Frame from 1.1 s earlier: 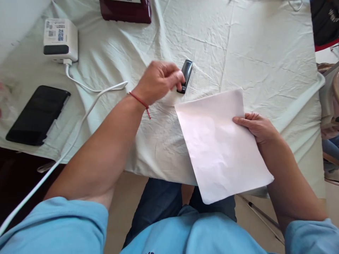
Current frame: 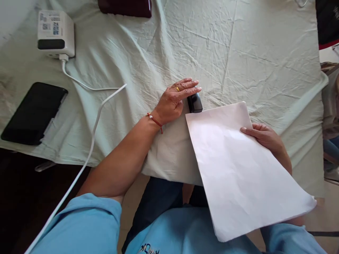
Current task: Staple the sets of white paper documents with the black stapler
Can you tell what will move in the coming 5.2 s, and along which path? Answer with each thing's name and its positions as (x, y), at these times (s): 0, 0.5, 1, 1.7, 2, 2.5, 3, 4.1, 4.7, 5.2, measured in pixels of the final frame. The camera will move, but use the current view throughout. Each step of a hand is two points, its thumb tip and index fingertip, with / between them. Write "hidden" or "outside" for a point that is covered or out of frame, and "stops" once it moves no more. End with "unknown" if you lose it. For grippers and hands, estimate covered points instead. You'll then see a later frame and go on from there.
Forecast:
stack of white papers: (238, 169) (239, 165) (239, 166) (242, 165) (232, 154) (246, 146) (220, 137) (219, 132) stops
left hand: (186, 101)/(201, 89) (192, 114)/(205, 100) (195, 116)/(205, 99) (197, 109)/(204, 103) (200, 109)/(202, 104) (188, 88)/(185, 110) (203, 117)/(191, 115) (198, 107)/(186, 106) (190, 104)/(188, 96) (195, 103)/(189, 87)
right hand: (238, 131)/(242, 133) (240, 131)/(242, 134) (239, 132)/(242, 134) (242, 129)/(242, 129) (243, 125)/(242, 128) (258, 127)/(267, 134) (240, 125)/(246, 125) (243, 120)/(249, 116) (247, 118)/(249, 117) (248, 118)/(249, 117)

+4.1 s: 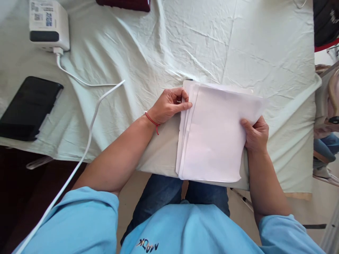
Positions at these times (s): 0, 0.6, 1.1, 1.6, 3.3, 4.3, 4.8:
left hand: (196, 106)/(185, 105) (189, 103)/(187, 95) (193, 102)/(188, 86) (189, 93)/(184, 76) (202, 107)/(191, 106) (44, 138)/outside (60, 110)/outside
right hand: (240, 119)/(245, 116) (244, 117)/(246, 117) (244, 117)/(245, 116) (246, 117)/(246, 115) (238, 121)/(238, 119) stops

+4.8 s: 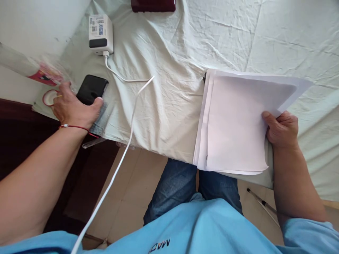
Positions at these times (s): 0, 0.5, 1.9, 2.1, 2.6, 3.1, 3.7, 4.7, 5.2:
stack of white papers: (238, 121) (239, 123) (246, 115) (250, 114) (246, 114) (249, 113) (245, 117) (246, 112) (247, 112)
left hand: (106, 101)/(68, 83) (102, 114)/(57, 96) (233, 88)/(228, 97) (236, 98)/(229, 105) (233, 102)/(226, 101) (228, 89)/(223, 98) (226, 87)/(219, 101) (219, 81)/(222, 91) (221, 90)/(217, 94)
right hand: (262, 114)/(260, 111) (261, 114)/(261, 111) (274, 110)/(278, 105) (278, 109)/(282, 103) (276, 108)/(283, 104) (287, 104)/(283, 103) (271, 108)/(278, 102) (276, 105)/(284, 101) (277, 106)/(284, 100)

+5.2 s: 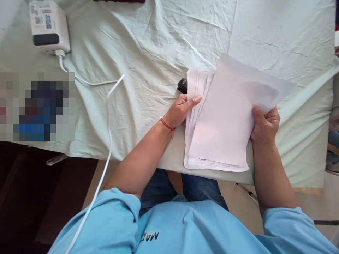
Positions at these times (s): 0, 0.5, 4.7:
stack of white papers: (227, 114) (226, 114) (220, 131)
right hand: (254, 107)/(260, 101) (256, 107)/(262, 101) (264, 123)/(259, 117)

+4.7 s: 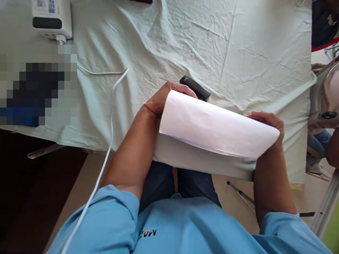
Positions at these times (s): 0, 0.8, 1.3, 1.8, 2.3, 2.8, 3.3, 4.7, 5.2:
stack of white papers: (217, 127) (224, 118) (232, 104) (228, 131) (227, 140) (230, 137) (234, 136) (224, 101) (222, 100)
black stapler: (195, 88) (195, 88) (195, 88) (195, 88) (198, 94) (193, 97) (192, 93) (186, 69) (186, 69)
right hand: (256, 121)/(251, 116) (265, 118)/(259, 112) (261, 126)/(263, 126) unknown

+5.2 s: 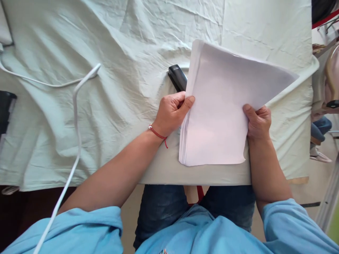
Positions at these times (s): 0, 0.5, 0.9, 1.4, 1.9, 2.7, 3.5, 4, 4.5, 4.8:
left hand: (201, 97)/(183, 113) (192, 90)/(189, 105) (185, 86)/(186, 105) (190, 88)/(187, 104) (184, 85)/(181, 95) (187, 86)/(182, 97) (175, 82)/(172, 80) (189, 86)/(182, 100) (184, 83)/(181, 96) (196, 95)/(190, 91)
right hand: (243, 106)/(245, 104) (244, 105)/(246, 105) (245, 104)/(245, 105) (247, 103)/(246, 102) (249, 104)/(248, 105) (249, 102)/(247, 103) (251, 100)/(252, 105) (251, 99)/(251, 105) (252, 99)/(255, 104) (253, 99)/(256, 104)

